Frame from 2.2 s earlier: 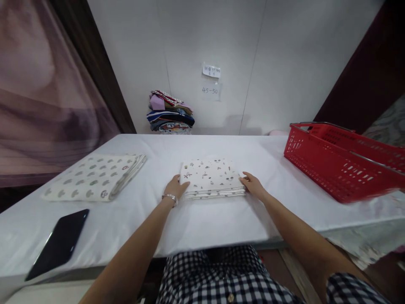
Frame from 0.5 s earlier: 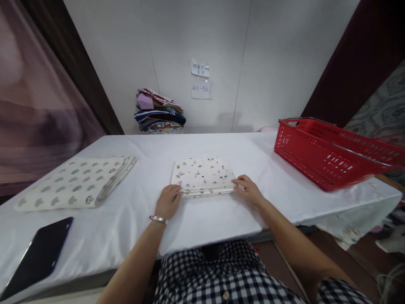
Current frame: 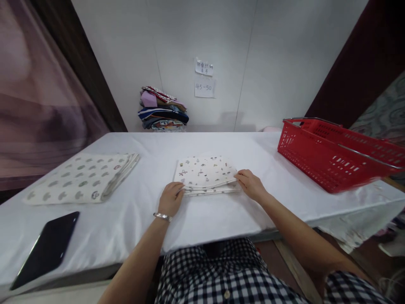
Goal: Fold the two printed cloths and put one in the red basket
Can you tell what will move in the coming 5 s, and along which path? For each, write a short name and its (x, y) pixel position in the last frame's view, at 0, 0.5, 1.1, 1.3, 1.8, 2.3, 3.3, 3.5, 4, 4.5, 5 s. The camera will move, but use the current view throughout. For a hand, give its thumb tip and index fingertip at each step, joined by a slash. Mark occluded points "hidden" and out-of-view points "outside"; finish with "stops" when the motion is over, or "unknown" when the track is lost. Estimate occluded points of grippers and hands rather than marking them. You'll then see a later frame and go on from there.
left hand: (183, 189)/(185, 187) (185, 192)/(186, 188) (187, 192)/(189, 190) (187, 192)/(189, 190) (186, 191)/(188, 191) (186, 192)/(186, 189) (198, 189)/(203, 188) (199, 191)/(201, 191) (199, 193)/(203, 191) (212, 188)/(213, 189) (212, 189)/(211, 189)
right hand: (238, 182)/(232, 179) (239, 191)/(233, 186) (239, 186)/(234, 184) (239, 183)/(235, 182) (241, 188)/(235, 184) (223, 191)/(217, 183) (223, 191)/(218, 185) (223, 192)/(218, 185) (222, 191)/(217, 186) (222, 192)/(217, 186) (224, 189)/(219, 185)

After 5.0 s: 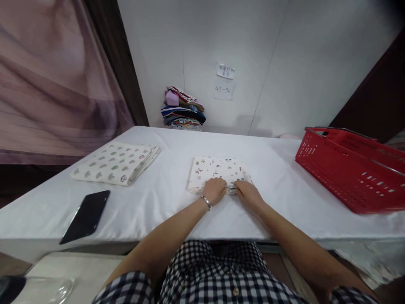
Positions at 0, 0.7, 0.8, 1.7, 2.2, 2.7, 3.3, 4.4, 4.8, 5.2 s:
left hand: (225, 188)/(225, 188) (212, 179)/(208, 178) (210, 179)/(207, 172) (210, 170)/(204, 163) (210, 172)/(204, 164) (217, 162)/(210, 156) stops
right hand: (238, 189)/(233, 185) (239, 192)/(233, 190) (237, 188)/(231, 186) (232, 175)/(235, 168) (228, 165)/(232, 158) (229, 166)/(232, 159) (219, 162)/(222, 155) (243, 178)/(246, 170) (260, 183)/(255, 184) (251, 179)/(250, 187)

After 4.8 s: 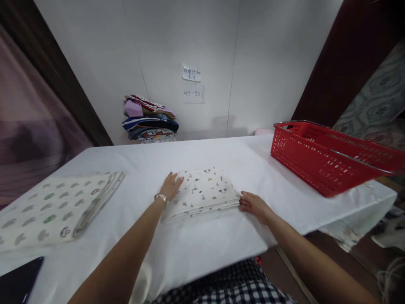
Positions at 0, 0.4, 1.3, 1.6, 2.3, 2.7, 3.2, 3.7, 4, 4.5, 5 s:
folded white cloth with small mixed prints: (201, 191) (201, 191) (202, 191) (225, 192) (222, 194) (207, 193) stops
right hand: (242, 193)/(238, 193) (233, 189)/(233, 198) (237, 191)/(238, 183) (255, 183)/(257, 178) (251, 178)/(252, 172) (231, 172)/(232, 166) (210, 178)/(213, 168) (200, 175)/(204, 166) (195, 175)/(199, 167) (217, 178)/(221, 170) (210, 190)/(214, 180)

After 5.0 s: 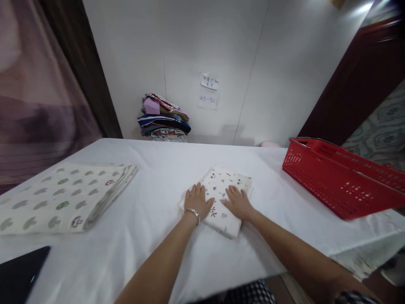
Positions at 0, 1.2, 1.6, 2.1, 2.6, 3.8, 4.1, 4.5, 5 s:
folded white cloth with small mixed prints: (219, 198) (224, 196) (224, 197) (224, 197) (224, 198) (222, 195) (222, 197) (212, 193) (213, 192)
right hand: (225, 196)/(228, 186) (225, 234)/(219, 219) (227, 234)/(220, 221) (226, 234)/(219, 221) (226, 233)/(220, 221) (225, 236)/(219, 222) (225, 239)/(218, 223) (231, 232)/(223, 221) (252, 182)/(249, 182)

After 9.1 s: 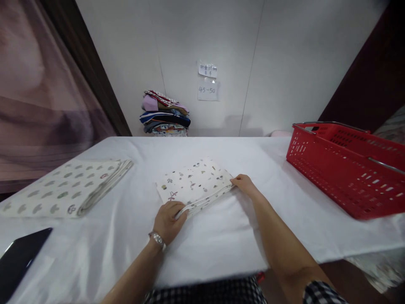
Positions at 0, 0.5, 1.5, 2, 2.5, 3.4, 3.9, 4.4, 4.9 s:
left hand: (186, 210)/(187, 210) (186, 210)/(186, 210) (191, 216)/(195, 205) (192, 215)/(195, 204) (192, 210)/(193, 201) (196, 196)/(190, 186) stops
right hand: (231, 180)/(235, 183) (232, 179)/(235, 183) (233, 178)/(233, 179) (220, 185)/(218, 179) (220, 185)/(218, 180) (220, 185)/(220, 177) (211, 176)/(212, 168) (205, 176)/(208, 168) (201, 171)/(203, 163)

